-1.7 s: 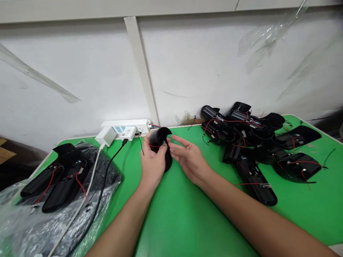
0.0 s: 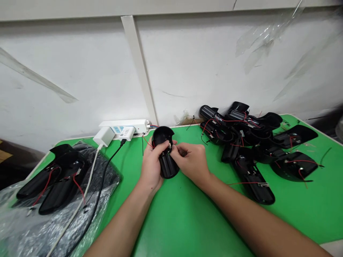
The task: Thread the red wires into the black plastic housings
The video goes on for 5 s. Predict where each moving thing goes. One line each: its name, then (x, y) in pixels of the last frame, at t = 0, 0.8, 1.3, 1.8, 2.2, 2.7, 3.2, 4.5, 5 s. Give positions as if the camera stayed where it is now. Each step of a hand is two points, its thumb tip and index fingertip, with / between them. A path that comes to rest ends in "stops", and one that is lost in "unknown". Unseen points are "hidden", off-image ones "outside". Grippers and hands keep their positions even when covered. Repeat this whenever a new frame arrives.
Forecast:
black plastic housing with red wire: (165, 151) (165, 152) (165, 154) (167, 154) (164, 152) (159, 150) (164, 149) (167, 142) (139, 169)
left hand: (169, 140)/(166, 137) (154, 132)/(166, 136) (151, 131)/(171, 141) (152, 132)/(169, 142) (145, 130)/(165, 137) (135, 135)/(157, 141) (169, 141)/(155, 131) (152, 137)/(135, 133) unknown
right hand: (173, 148)/(177, 160) (171, 149)/(177, 162) (172, 151)/(179, 163) (173, 151)/(181, 164) (172, 146)/(179, 158) (168, 143)/(165, 146) (172, 142)/(164, 138) (176, 142)/(170, 137) (173, 157)/(170, 155)

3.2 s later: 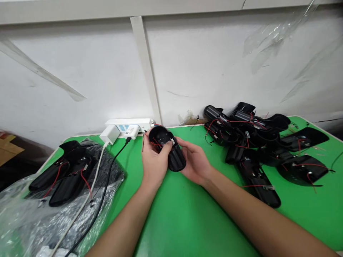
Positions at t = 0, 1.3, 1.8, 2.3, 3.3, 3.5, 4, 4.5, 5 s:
black plastic housing with red wire: (168, 148) (171, 141) (143, 166) (127, 166) stops
black plastic housing with red wire: (259, 126) (259, 126) (259, 126) (259, 126) (259, 126) (259, 126) (265, 125) (253, 96) (185, 147)
left hand: (173, 140)/(160, 130) (157, 136)/(140, 132) unknown
right hand: (176, 141)/(168, 137) (180, 141)/(174, 137) (177, 156)/(173, 154) unknown

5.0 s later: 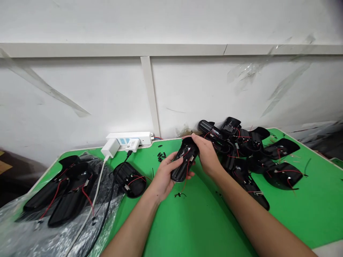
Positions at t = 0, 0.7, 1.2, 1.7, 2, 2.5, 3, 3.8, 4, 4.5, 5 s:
black plastic housing with red wire: (184, 158) (186, 178) (200, 227) (177, 170) (165, 161) (165, 160) (165, 160) (167, 161) (167, 163) (165, 162) (168, 164)
left hand: (184, 159)/(187, 155) (196, 176)/(189, 162) outside/(218, 220) (185, 168)/(178, 159) (169, 155)/(159, 151) (169, 154)/(159, 151) (170, 154)/(159, 150) (172, 156)/(160, 149) (171, 154)/(162, 149) (151, 145)/(166, 149) (155, 146)/(171, 152)
right hand: (192, 135)/(183, 141) (185, 143)/(181, 146) (166, 171)/(162, 162) (172, 156)/(173, 157) (177, 151)/(176, 146) (173, 156)/(172, 154) (173, 157)/(171, 153) (174, 160)/(170, 146) (174, 161)/(171, 147) (172, 160)/(170, 148) (177, 163)/(178, 136)

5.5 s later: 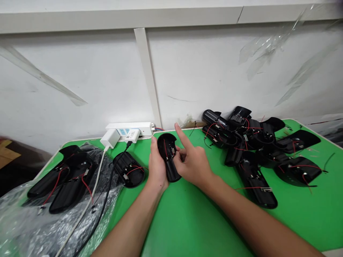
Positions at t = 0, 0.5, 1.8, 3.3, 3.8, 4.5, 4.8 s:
black plastic housing with red wire: (169, 156) (170, 155) (166, 151) (139, 158) stops
black plastic housing with red wire: (218, 135) (218, 135) (218, 135) (218, 135) (218, 136) (205, 140) (199, 139)
right hand: (179, 155)/(177, 126) (178, 156)/(172, 128) (172, 146)/(170, 144) (174, 148)/(175, 144) (191, 140)/(192, 131) (191, 140)/(189, 128) (190, 145)/(190, 122)

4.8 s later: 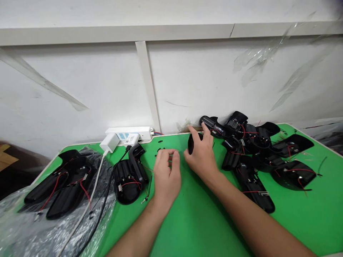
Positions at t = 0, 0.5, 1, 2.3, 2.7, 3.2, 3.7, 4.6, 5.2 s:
black plastic housing with red wire: (197, 143) (177, 151) (173, 159) (140, 150) (136, 152) (134, 154) (137, 153) (161, 159) (169, 161)
black plastic housing with red wire: (213, 126) (203, 145) (201, 139) (217, 142) stops
bunch of small black clips: (160, 151) (160, 151) (160, 151) (160, 151) (160, 151) (162, 151) (168, 153) (178, 155) (179, 154)
left hand: (176, 153)/(179, 154) (175, 147)/(175, 142) (172, 145)/(170, 144) (144, 145)/(132, 149) (140, 146)/(131, 150) (140, 146)/(134, 149) (142, 146)/(136, 150) (161, 149)/(165, 145) (171, 154)/(170, 156)
right hand: (189, 149)/(189, 127) (178, 157)/(172, 132) (190, 142)/(185, 131) (171, 162)/(165, 146) (169, 156)/(177, 166) (157, 159)/(161, 138) (155, 151)/(154, 151) (185, 154)/(175, 146) (181, 153)/(177, 153)

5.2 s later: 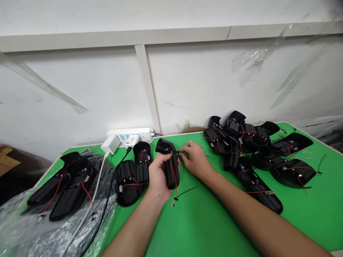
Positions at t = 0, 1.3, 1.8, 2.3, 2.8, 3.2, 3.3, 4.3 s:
left hand: (172, 155)/(170, 156) (171, 152)/(163, 148) (172, 153)/(163, 149) (170, 154)/(161, 151) (172, 153)/(164, 145) (174, 153)/(168, 147) (175, 151)/(168, 147) (180, 151)/(172, 146)
right hand: (181, 154)/(177, 154) (175, 153)/(173, 150) (176, 154)/(173, 150) (176, 157)/(173, 149) (176, 158)/(173, 146) (176, 159)/(174, 148) (177, 158)/(173, 148) (178, 162)/(174, 140)

